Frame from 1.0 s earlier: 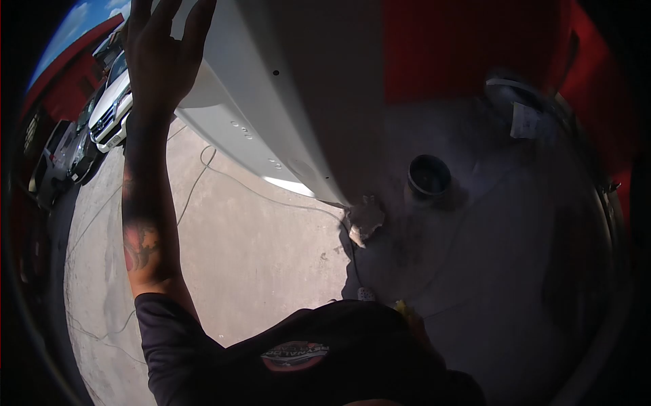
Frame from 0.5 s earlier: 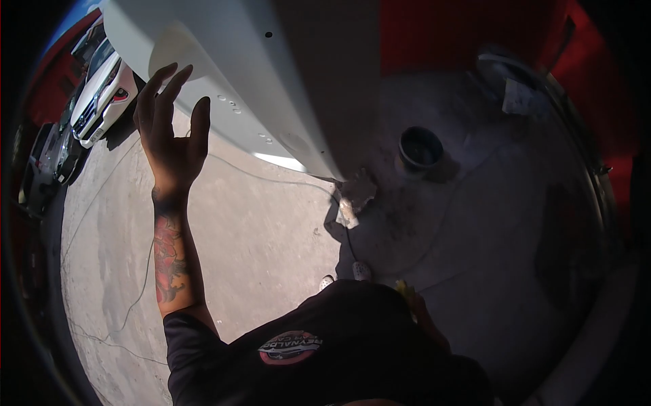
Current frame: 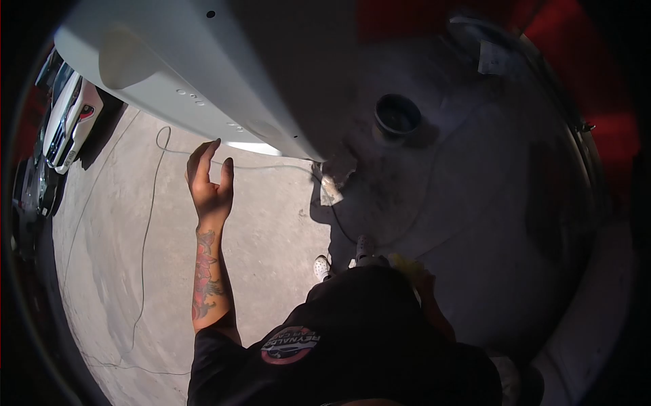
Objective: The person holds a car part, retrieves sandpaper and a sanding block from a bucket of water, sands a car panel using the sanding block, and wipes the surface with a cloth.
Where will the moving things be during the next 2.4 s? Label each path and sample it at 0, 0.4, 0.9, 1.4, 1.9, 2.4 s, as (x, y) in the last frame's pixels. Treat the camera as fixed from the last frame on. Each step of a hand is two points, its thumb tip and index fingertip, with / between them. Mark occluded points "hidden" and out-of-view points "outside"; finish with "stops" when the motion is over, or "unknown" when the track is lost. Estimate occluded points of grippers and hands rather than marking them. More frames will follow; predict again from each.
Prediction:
yellow cloth: (405, 267) (441, 247) (461, 138) (435, 70) (425, 53) (440, 49)
left hand: (227, 161)/(217, 141) (389, 227)/(384, 214) (451, 161)/(451, 145) (437, 77)/(430, 73) (431, 57)/(423, 56) (443, 49)/(435, 47)
right hand: (414, 274)/(416, 272) (443, 245)/(445, 242) (482, 141)/(478, 142) (466, 100)/(465, 99) (469, 72)/(468, 74) (491, 110)/(491, 114)

